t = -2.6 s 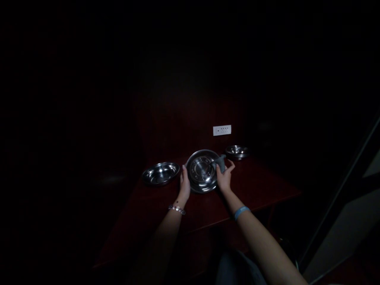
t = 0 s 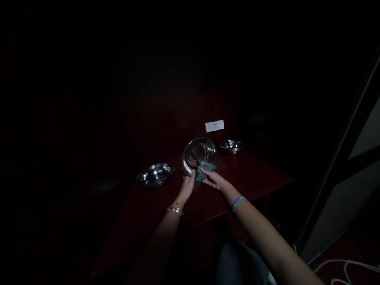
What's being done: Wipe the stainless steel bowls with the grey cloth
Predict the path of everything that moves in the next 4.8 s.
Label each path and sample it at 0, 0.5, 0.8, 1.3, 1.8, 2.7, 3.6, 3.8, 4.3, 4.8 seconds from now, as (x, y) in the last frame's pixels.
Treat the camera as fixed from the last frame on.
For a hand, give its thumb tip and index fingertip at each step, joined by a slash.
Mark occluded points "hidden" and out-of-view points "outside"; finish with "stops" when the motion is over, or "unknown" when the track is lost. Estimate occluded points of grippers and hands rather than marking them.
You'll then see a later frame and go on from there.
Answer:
grey cloth: (204, 171) (210, 167) (208, 169) (206, 171) (205, 172) (208, 167) (211, 170) stops
left hand: (194, 171)/(195, 167) (187, 167)/(186, 162) (198, 172)/(191, 162) (182, 166)/(181, 160) (187, 167)/(186, 163) (197, 171)/(186, 161) unknown
right hand: (201, 170)/(200, 170) (207, 163)/(208, 165) (205, 166)/(204, 167) (204, 167)/(204, 167) (202, 170)/(201, 168) (210, 161)/(208, 162) (211, 163)/(210, 163) (208, 164)/(207, 165) (207, 165)/(207, 164) (209, 164)/(209, 163)

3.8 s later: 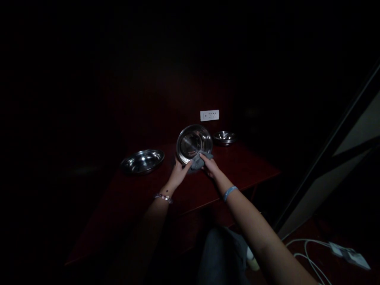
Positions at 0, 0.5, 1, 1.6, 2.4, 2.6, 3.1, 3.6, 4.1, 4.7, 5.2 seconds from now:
left hand: (190, 160)/(181, 149) (175, 156)/(177, 152) (190, 160)/(180, 148) (177, 153)/(173, 145) (173, 153)/(168, 145) (184, 157)/(180, 150) (185, 160)/(184, 154) (178, 155)/(172, 146) (186, 161)/(188, 159) (188, 159)/(181, 150) (182, 158)/(183, 152)

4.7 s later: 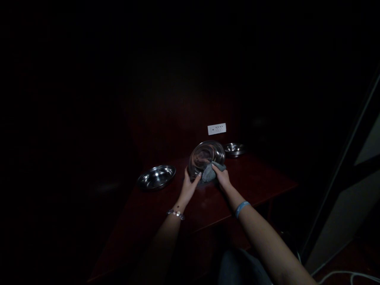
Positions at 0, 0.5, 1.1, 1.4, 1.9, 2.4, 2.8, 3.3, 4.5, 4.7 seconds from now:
stainless steel bowl: (207, 159) (202, 159) (203, 163) (203, 165) (201, 163) (199, 161) (200, 165) (206, 160) (201, 161) (200, 162)
grey cloth: (211, 171) (205, 177) (206, 177) (211, 174) (208, 174) (206, 179) (209, 176) (208, 175) (206, 179) (205, 180)
left hand: (199, 173)/(192, 164) (193, 171)/(193, 166) (193, 173)/(193, 170) (191, 172)/(191, 169) (188, 170)/(188, 166) (191, 173)/(189, 166) (189, 172)/(184, 161) (200, 174)/(201, 169) (199, 174)/(201, 171) (196, 173)/(196, 170)
right hand: (213, 166)/(213, 164) (205, 170)/(205, 169) (207, 170)/(207, 168) (210, 168)/(210, 165) (207, 170)/(207, 168) (204, 174)/(203, 172) (208, 171)/(208, 168) (208, 169)/(208, 168) (203, 174)/(203, 173) (203, 175)/(202, 173)

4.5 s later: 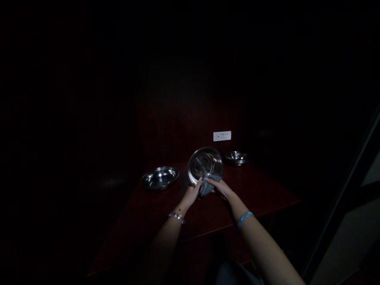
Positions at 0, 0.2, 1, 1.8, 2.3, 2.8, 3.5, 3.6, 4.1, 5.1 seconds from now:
grey cloth: (208, 184) (208, 186) (218, 176) (213, 183) (217, 179) stops
left hand: (203, 179)/(204, 176) (199, 178)/(199, 175) (193, 174)/(196, 171) (190, 173)/(188, 169) (195, 174)/(190, 167) (199, 179)/(197, 172) (205, 182)/(198, 171) (204, 182)/(201, 173) (191, 173)/(189, 168) (191, 174)/(192, 171)
right hand: (207, 180)/(206, 178) (206, 181)/(205, 178) (215, 172)/(213, 173) (208, 178)/(208, 177) (212, 175)/(213, 175) (212, 176)/(212, 174) (214, 173)/(214, 173) stops

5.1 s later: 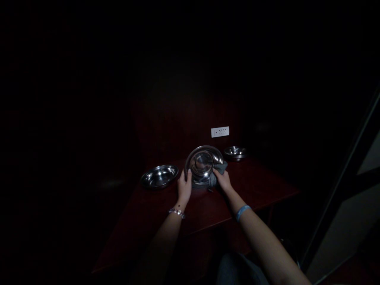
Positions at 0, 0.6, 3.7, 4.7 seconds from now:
stainless steel bowl: (204, 165) (210, 161) (199, 170) (196, 170)
grey cloth: (216, 175) (220, 173) (202, 196) (202, 196)

